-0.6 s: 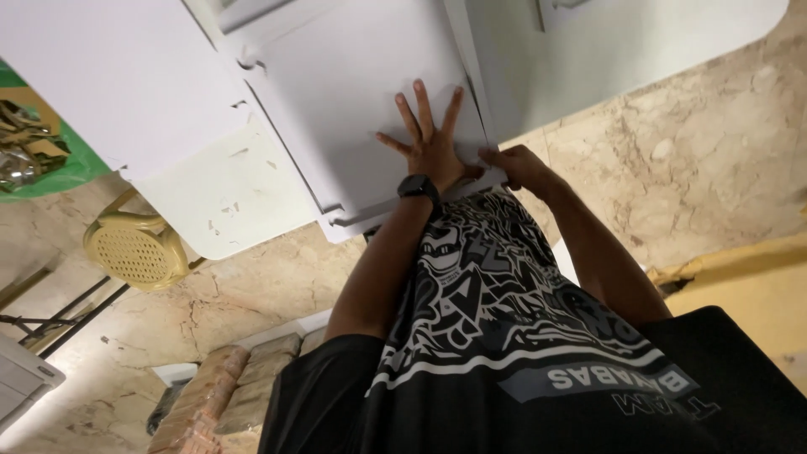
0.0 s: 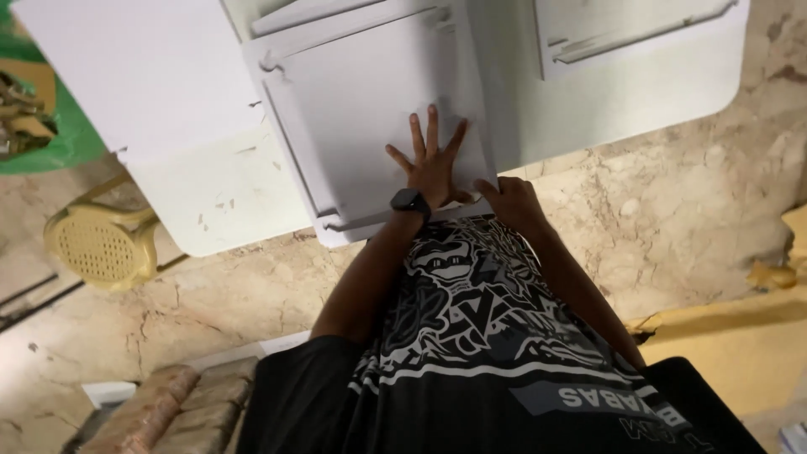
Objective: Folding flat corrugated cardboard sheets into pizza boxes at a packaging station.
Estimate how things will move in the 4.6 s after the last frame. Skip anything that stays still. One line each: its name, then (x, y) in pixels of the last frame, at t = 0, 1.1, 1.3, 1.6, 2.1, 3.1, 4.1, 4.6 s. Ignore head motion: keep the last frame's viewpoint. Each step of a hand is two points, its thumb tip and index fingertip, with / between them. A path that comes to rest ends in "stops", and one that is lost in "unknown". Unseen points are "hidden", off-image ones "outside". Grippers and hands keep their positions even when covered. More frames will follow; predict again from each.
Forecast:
white cardboard cut-out border frame: (372, 116) (390, 125) (387, 125) (382, 127) (387, 119) outside outside outside
left hand: (467, 202)/(464, 122) (270, 91)/(259, 45) (267, 95)/(256, 48) (252, 84)/(239, 28) (244, 72)/(233, 1) outside outside outside
right hand: (472, 182)/(497, 207) (490, 206)/(485, 180) (496, 208)/(485, 174) (500, 216)/(491, 176) (529, 209)/(511, 170) (727, 53)/outside (740, 26)/outside (749, 14)/outside

